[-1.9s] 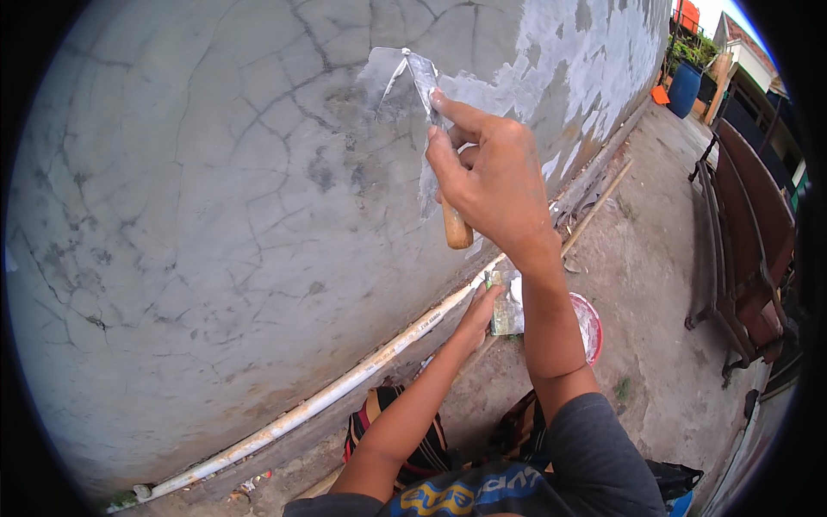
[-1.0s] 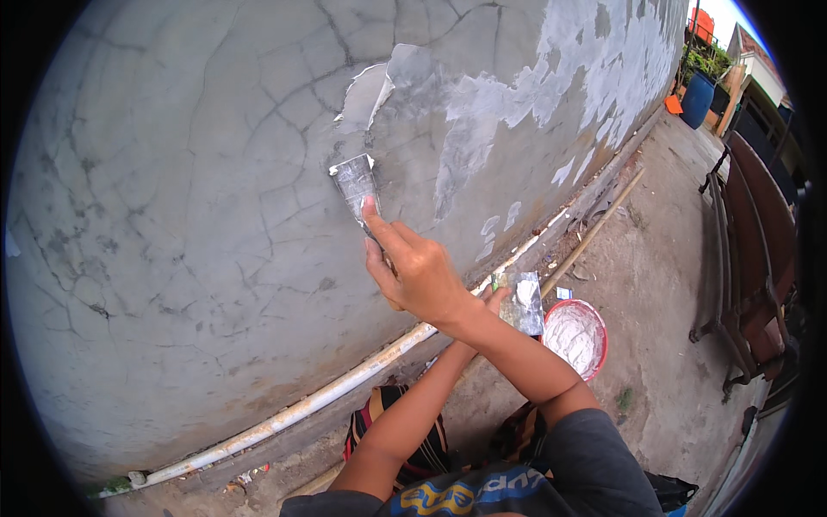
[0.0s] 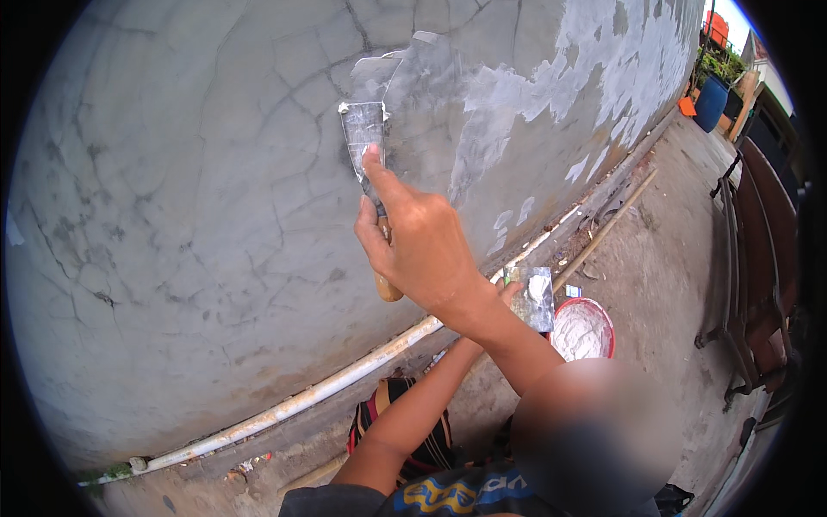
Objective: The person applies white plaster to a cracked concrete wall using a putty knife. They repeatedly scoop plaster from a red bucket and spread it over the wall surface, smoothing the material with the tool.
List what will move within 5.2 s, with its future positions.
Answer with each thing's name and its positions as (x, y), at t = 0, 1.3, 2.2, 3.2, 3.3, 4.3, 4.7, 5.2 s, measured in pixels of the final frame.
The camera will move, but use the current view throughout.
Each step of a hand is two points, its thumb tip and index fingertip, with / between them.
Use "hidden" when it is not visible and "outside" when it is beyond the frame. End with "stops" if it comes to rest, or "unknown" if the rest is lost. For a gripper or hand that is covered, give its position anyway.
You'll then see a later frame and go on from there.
putty knife with wooden handle: (371, 185) (388, 146) (415, 167) (457, 102) (457, 84) (485, 88) (478, 147) (500, 118)
flat rectangular plaster palette: (530, 299) (545, 282) (512, 324) (513, 310) (514, 305) (523, 298) (523, 299) (516, 299)
left hand: (522, 294)/(503, 277) (524, 290)/(525, 279) (520, 284)/(521, 278) (513, 279)/(513, 279) (513, 276)/(512, 278) (514, 283)/(512, 278) (516, 282)/(508, 277) (500, 284)/(501, 282)
right hand: (373, 205)/(372, 153) (385, 176)/(380, 116) (416, 185)/(409, 132) (440, 138)/(442, 86) (444, 114)/(447, 63) (486, 113)/(481, 73) (476, 169)/(464, 119) (508, 140)/(492, 95)

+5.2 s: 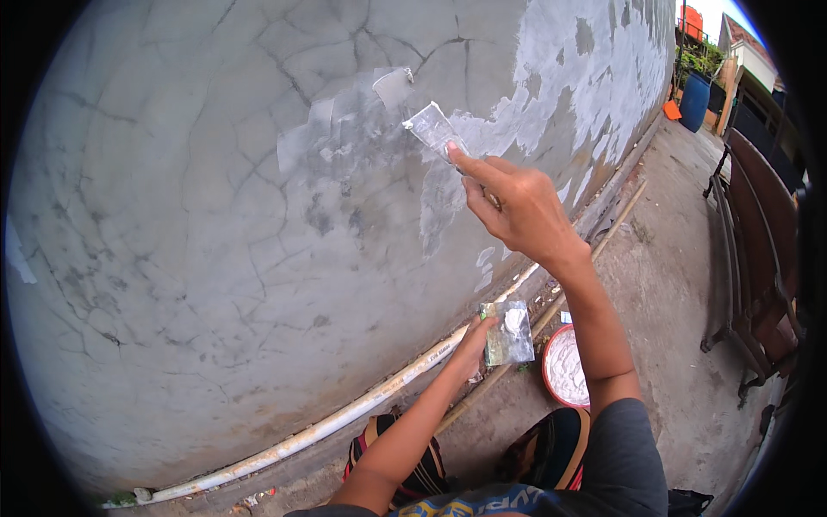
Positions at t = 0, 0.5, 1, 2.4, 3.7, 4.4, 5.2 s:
putty knife with wooden handle: (461, 164) (465, 186) (462, 155) (453, 105) (479, 86) (476, 108) (503, 75)
right hand: (472, 184)/(451, 144) (471, 196)/(451, 163) (477, 176)/(451, 136) (479, 127)/(446, 97) (489, 111)/(467, 67) (488, 130)/(466, 95) (505, 93)/(488, 58)

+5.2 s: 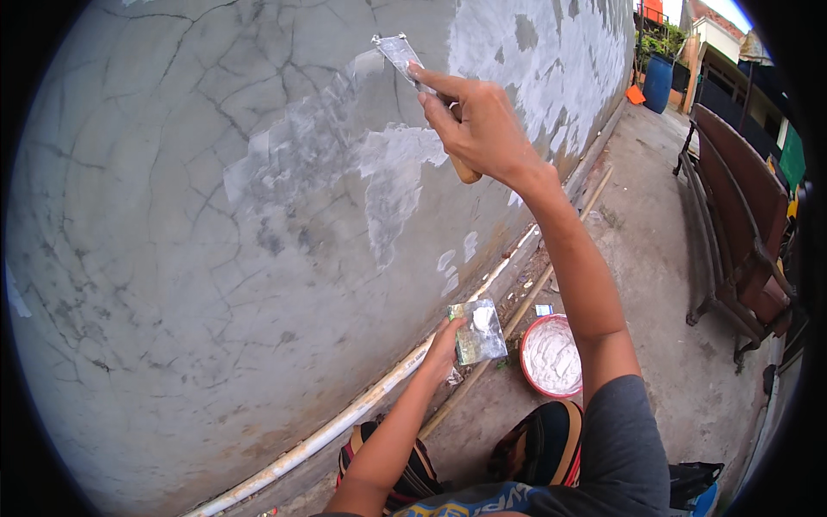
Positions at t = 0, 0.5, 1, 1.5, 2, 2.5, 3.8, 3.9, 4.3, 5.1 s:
putty knife with wooden handle: (424, 85) (423, 88) (432, 81) (418, 76) (401, 78) (418, 50) (432, 43) (437, 52) (449, 36) (454, 119)
right hand: (428, 102)/(409, 71) (420, 107)/(411, 77) (435, 95)/(423, 70) (420, 87)/(409, 60) (396, 93)/(391, 62) (420, 61)/(408, 40) (453, 55)/(423, 38) (455, 62)/(419, 44) (465, 48)/(433, 25) (462, 126)/(443, 100)

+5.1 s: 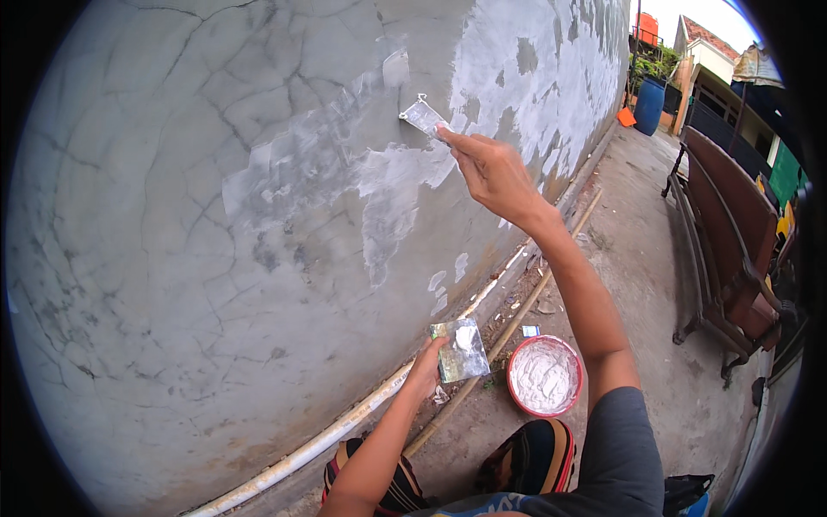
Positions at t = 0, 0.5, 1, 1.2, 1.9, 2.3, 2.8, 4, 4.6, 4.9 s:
putty knife with wooden handle: (451, 141) (437, 129) (440, 97) (446, 126) (456, 67) (488, 231) (499, 351) (534, 356) (551, 333) (542, 329)
left hand: (446, 338)/(449, 335) (448, 333)/(450, 330) (436, 328)/(447, 330) (434, 328)/(445, 330) (442, 330)/(449, 331) (432, 326)/(442, 318) (438, 334)/(450, 326) (453, 345)/(467, 336) (454, 345)/(469, 336) (451, 345)/(459, 335)
right hand: (458, 148)/(441, 121) (447, 141)/(429, 116) (448, 108)/(429, 81) (458, 130)/(440, 104) (463, 83)/(450, 58) (496, 246)/(482, 214) (515, 362)/(492, 345) (536, 349)/(524, 358) (558, 333)/(546, 329) (554, 334)/(537, 322)

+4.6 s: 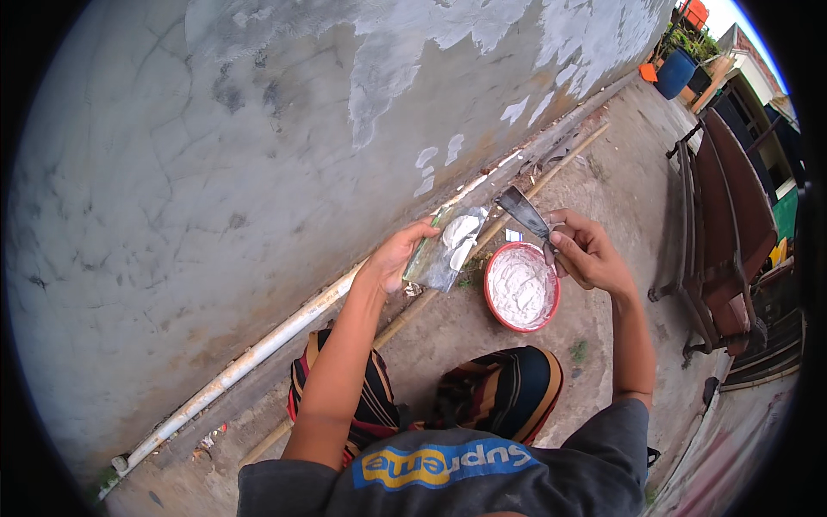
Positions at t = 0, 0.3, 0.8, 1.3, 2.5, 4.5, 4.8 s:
putty knife with wooden handle: (547, 234) (538, 226) (559, 229) (533, 254) (513, 280) outside outside
flat rectangular plaster palette: (446, 247) (440, 250) (440, 255) (441, 273) (442, 263) (434, 229) (435, 230)
left hand: (435, 228)/(452, 221) (431, 229)/(441, 220) (429, 232)/(434, 220) (436, 250)/(429, 232) (439, 244)/(418, 230) (415, 216)/(415, 212) (416, 216)/(416, 214)
right hand: (554, 235)/(540, 229) (549, 236)/(534, 217) (569, 240)/(558, 221) (540, 252)/(539, 255) (518, 280)/(519, 283) outside outside

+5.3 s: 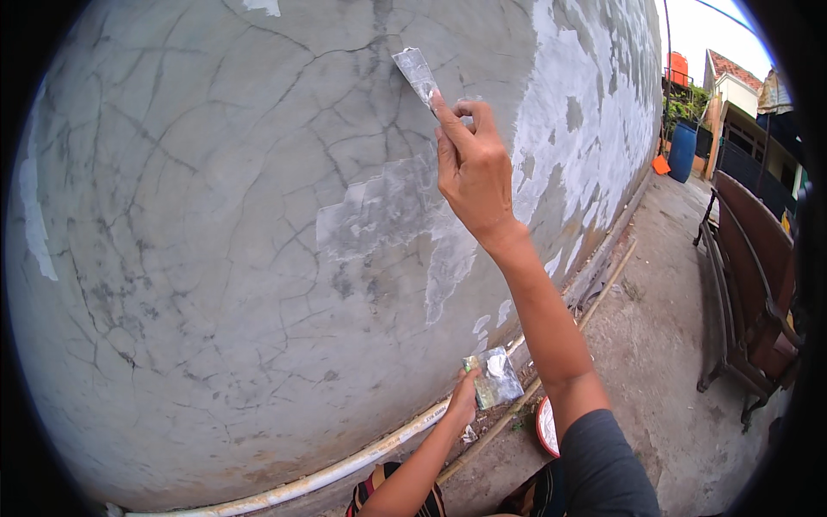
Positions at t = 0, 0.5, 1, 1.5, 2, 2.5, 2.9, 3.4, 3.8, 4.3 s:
putty knife with wooden handle: (435, 107) (451, 73) (434, 69) (453, 56) (474, 95) (449, 77) (448, 31) (475, 44) (483, 67) (453, 28)
right hand: (444, 137)/(435, 96) (469, 98)/(450, 71) (442, 95)/(426, 65) (475, 73)/(447, 53) (507, 103)/(475, 86) (468, 100)/(442, 71) (491, 48)/(447, 30) (511, 63)/(474, 42) (505, 81)/(473, 60) (494, 42)/(459, 26)

